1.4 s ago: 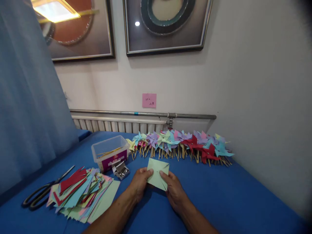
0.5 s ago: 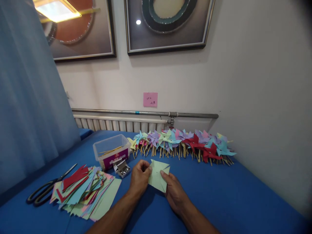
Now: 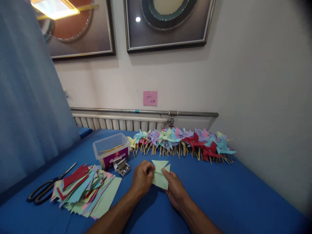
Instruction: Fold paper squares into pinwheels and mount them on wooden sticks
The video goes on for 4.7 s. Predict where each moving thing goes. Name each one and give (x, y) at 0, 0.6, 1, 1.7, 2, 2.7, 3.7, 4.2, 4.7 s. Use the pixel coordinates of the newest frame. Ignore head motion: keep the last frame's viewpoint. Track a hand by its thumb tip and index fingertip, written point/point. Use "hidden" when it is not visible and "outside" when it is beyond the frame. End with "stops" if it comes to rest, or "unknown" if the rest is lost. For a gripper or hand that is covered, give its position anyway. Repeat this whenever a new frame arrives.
left hand: (149, 172)/(154, 171) (149, 174)/(156, 173) (156, 169)/(154, 170) (157, 173)/(152, 173) stops

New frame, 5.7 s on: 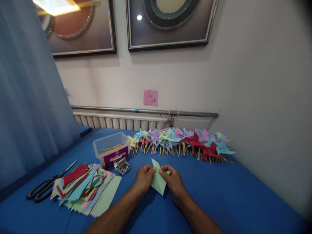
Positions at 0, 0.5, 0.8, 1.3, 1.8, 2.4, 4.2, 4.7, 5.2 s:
light green paper pinwheel: (158, 176) (159, 176) (159, 177) (158, 179) (153, 171) stops
left hand: (158, 166)/(154, 173) (158, 168)/(155, 174) (159, 172)/(155, 174) (159, 175)/(153, 176) (152, 167)/(148, 167) (154, 171)/(149, 170) (157, 171)/(150, 172) stops
right hand: (158, 169)/(161, 170) (157, 172)/(160, 170) (157, 172)/(160, 170) (157, 174)/(160, 170) (157, 172)/(156, 164) (157, 170)/(160, 174) (158, 171)/(161, 176) (158, 170)/(159, 175) (157, 169)/(163, 158)

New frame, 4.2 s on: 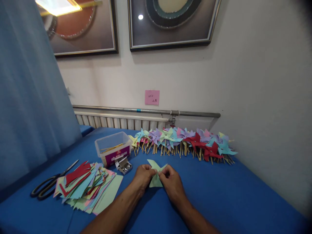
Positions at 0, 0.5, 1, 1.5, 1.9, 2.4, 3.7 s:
light green paper pinwheel: (157, 174) (156, 173) (157, 171) (156, 172) (152, 168) (155, 168) (157, 170)
left hand: (158, 170)/(151, 171) (159, 170)/(152, 171) (159, 168)/(152, 169) (157, 169)/(152, 168) (153, 165)/(148, 166) (158, 168)/(151, 168) (159, 169)/(153, 169)
right hand: (159, 171)/(163, 176) (159, 170)/(160, 175) (158, 168)/(164, 158) (159, 170)/(163, 157) (155, 177)/(153, 175) (157, 172)/(160, 178) (158, 168)/(159, 164)

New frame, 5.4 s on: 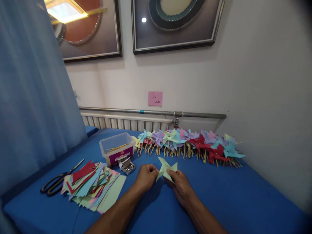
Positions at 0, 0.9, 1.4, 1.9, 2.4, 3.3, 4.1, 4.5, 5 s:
left hand: (157, 169)/(157, 173) (129, 166)/(129, 167) (130, 165)/(130, 167) (130, 165)/(129, 166) (128, 163)/(128, 164) (138, 162)/(139, 165) (145, 170)/(147, 171) (143, 171)/(145, 172) (156, 169)/(157, 171)

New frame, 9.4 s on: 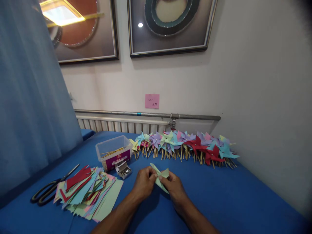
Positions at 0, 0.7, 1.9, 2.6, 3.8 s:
left hand: (156, 175)/(156, 178) (160, 172)/(155, 175) (161, 178)/(159, 178) (158, 174)/(154, 175) (157, 167)/(153, 178)

